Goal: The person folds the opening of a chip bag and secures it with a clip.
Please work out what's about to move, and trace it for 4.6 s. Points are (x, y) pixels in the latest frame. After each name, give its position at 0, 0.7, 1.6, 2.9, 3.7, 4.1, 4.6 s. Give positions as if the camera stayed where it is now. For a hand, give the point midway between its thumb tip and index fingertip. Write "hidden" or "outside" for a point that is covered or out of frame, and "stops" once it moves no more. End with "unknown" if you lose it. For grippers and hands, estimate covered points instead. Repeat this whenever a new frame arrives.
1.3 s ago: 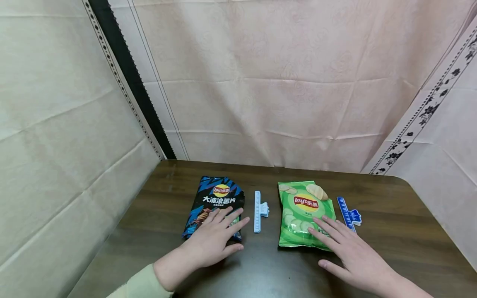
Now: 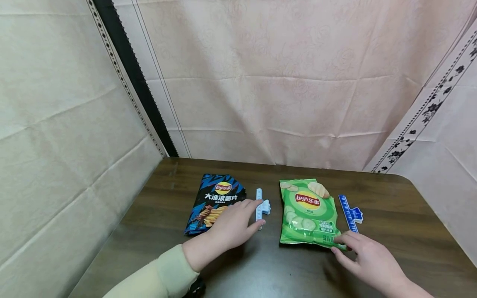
left hand: (263, 211) (272, 193) (282, 180) (286, 179) (289, 176) (290, 175) (298, 171)
right hand: (331, 248) (337, 244) (340, 241) (336, 246) (335, 248) (336, 250) (337, 252)

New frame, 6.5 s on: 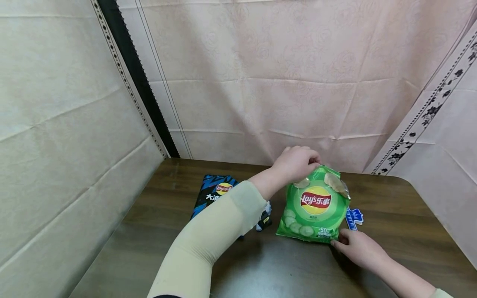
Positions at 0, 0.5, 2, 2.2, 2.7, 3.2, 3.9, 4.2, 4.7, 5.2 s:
left hand: (319, 166) (321, 169) (328, 172) (330, 172) (331, 174) (327, 175) (325, 175) (324, 175) (322, 175) (320, 176)
right hand: (333, 245) (332, 239) (347, 212) (344, 213) (345, 215) (344, 215) (343, 213) (344, 212) (342, 209) (340, 210)

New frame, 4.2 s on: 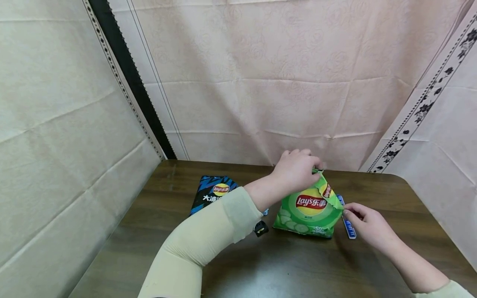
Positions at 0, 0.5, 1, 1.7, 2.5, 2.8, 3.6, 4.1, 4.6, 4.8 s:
right hand: (339, 210) (337, 207) (336, 207) (341, 205) (356, 210) stops

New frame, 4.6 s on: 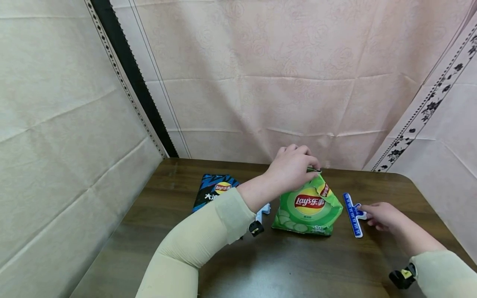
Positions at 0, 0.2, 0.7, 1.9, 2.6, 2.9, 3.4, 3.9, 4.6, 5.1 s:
dark blue bag clip: (354, 214) (355, 215) (356, 214) (350, 205) (351, 202) (354, 203) (351, 204) (351, 205) (342, 204) (337, 202)
right hand: (359, 211) (360, 212) (361, 212) (356, 202) (359, 199) (362, 199) (359, 202) (358, 204) (349, 202) (344, 198)

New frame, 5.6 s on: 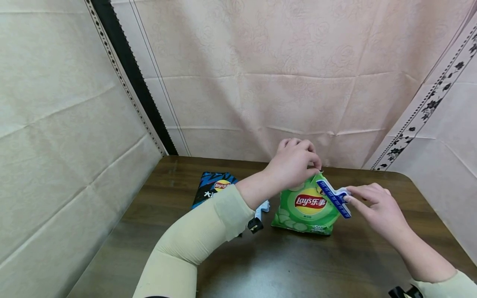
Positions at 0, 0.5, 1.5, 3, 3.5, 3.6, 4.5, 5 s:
right hand: (343, 193) (344, 195) (343, 194) (337, 190) (337, 190) (336, 189) (337, 205) (328, 226)

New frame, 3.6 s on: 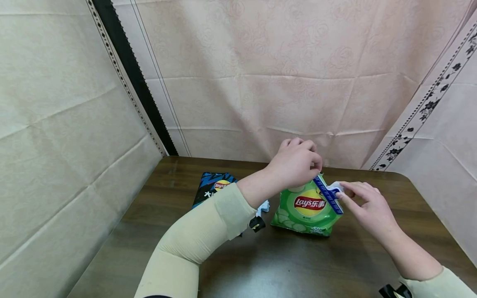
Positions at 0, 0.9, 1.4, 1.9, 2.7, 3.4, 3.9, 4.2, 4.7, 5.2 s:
dark blue bag clip: (330, 194) (328, 191) (330, 191) (329, 189) (318, 188) stops
left hand: (317, 173) (316, 170) (313, 168) (313, 167) (310, 165) (303, 164) (299, 171) (298, 175) (294, 179) (292, 179)
right hand: (336, 189) (336, 204) (328, 226) (325, 238) (325, 238) (330, 244) (334, 246) (335, 245) (335, 241) (335, 239)

